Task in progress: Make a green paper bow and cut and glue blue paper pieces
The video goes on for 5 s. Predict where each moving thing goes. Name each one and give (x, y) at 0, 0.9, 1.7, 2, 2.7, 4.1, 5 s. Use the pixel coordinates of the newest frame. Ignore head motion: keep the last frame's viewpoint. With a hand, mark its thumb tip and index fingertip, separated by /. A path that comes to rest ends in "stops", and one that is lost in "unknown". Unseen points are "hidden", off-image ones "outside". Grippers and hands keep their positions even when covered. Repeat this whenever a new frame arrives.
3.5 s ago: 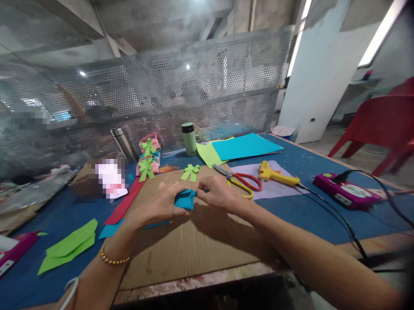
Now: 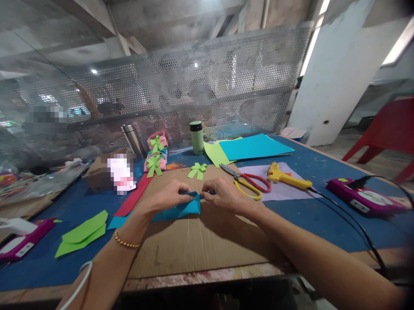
folded blue paper piece with strip: (190, 204) (191, 205) (184, 194) (192, 194) (199, 202) (194, 199) (188, 197)
left hand: (195, 198)/(186, 202) (197, 196)/(184, 201) (190, 181)/(189, 186) (197, 180)/(199, 180) (199, 190)/(200, 191) (195, 185)/(190, 190) (188, 184)/(183, 187)
right hand: (205, 194)/(203, 198) (205, 192)/(209, 199) (213, 165)/(212, 172) (201, 181)/(203, 180) (206, 175)/(213, 180) (200, 187)/(197, 187) (194, 200)/(190, 203)

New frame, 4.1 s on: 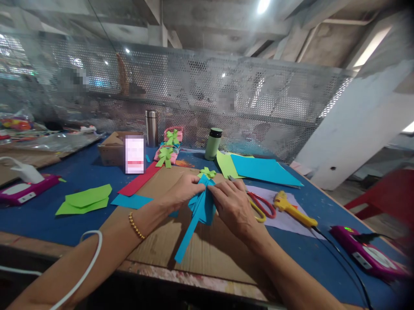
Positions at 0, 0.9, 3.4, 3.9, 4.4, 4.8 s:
scissors with red and yellow handles: (258, 205) (258, 205) (258, 205) (258, 205) (258, 205) (250, 204)
left hand: (209, 189)/(202, 192) (201, 186)/(196, 187) unknown
right hand: (213, 193)/(208, 191) (204, 203)/(199, 205) (215, 195)/(210, 195) (217, 195)/(214, 189) (250, 177)/(243, 173) (248, 199)/(248, 197)

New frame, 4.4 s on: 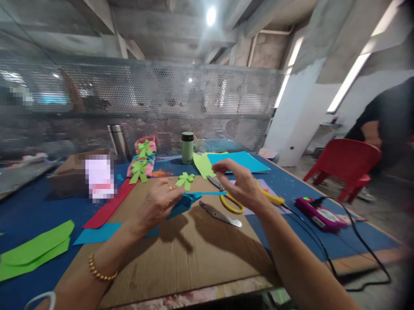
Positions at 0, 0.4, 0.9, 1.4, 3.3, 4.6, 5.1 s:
folded blue paper piece with strip: (184, 203) (182, 208) hidden hidden (181, 196) (185, 230) (184, 222)
scissors with red and yellow handles: (228, 198) (229, 198) (230, 182) (230, 200) (229, 196) (227, 207) (227, 207)
right hand: (220, 175)/(213, 172) (227, 194)/(227, 192) (223, 185)/(219, 171) (217, 207)/(218, 193) (221, 193)/(223, 191) (203, 204)/(199, 213) (199, 198)/(196, 205)

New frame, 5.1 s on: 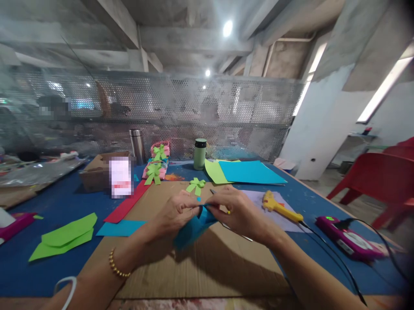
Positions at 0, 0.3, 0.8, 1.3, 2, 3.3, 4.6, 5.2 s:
folded blue paper piece with strip: (195, 226) (193, 212) (191, 217) (189, 207) (188, 204) (187, 211) stops
yellow hot glue gun: (279, 208) (279, 208) (276, 207) (274, 199) (232, 190) (220, 203) stops
right hand: (210, 204)/(207, 211) (233, 191)/(229, 191) (286, 208)/(286, 210) (276, 205)/(274, 205) (236, 199)/(230, 191) (227, 211)/(222, 205) stops

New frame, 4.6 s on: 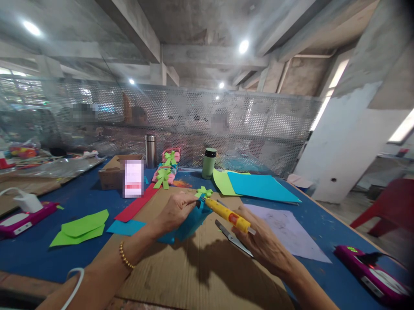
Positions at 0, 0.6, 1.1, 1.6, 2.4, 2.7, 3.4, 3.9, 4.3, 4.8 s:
folded blue paper piece with strip: (193, 220) (193, 221) (192, 220) (193, 220) (193, 220) (193, 221) (197, 221) (202, 228) (203, 235) (201, 238)
yellow hot glue gun: (228, 215) (228, 215) (229, 215) (228, 215) (229, 215) (229, 215) (279, 212) (285, 220) (294, 232) (294, 232)
left hand: (196, 202)/(203, 209) (196, 203)/(202, 208) (197, 202)/(202, 209) (196, 202)/(202, 209) (196, 202)/(202, 209) (197, 203)/(202, 210) (198, 203)/(206, 208) (203, 210)/(210, 217) (206, 214)/(209, 225) (206, 215)/(213, 222)
right hand: (233, 225)/(230, 222) (233, 225)/(229, 221) (234, 225)/(231, 225) (234, 225)/(233, 227) (234, 225)/(234, 228) (235, 226)/(235, 229) (278, 220)/(277, 218) (251, 205)/(245, 204) (220, 209)/(214, 211) (220, 216)/(212, 216)

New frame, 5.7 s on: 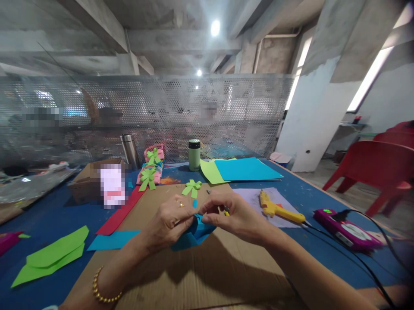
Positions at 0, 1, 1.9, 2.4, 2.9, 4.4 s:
folded blue paper piece with strip: (194, 232) (192, 242) (193, 243) (190, 242) (191, 241) (187, 234)
left hand: (194, 215)/(195, 226) (197, 222)/(184, 236) (197, 222)/(187, 235) (197, 221)/(185, 235) (196, 220)/(187, 234) (193, 212)/(191, 224)
right hand: (200, 219)/(202, 219) (207, 218)/(210, 226) (208, 218)/(214, 224) (207, 219)/(208, 223) (209, 217)/(210, 223) (208, 207)/(203, 210)

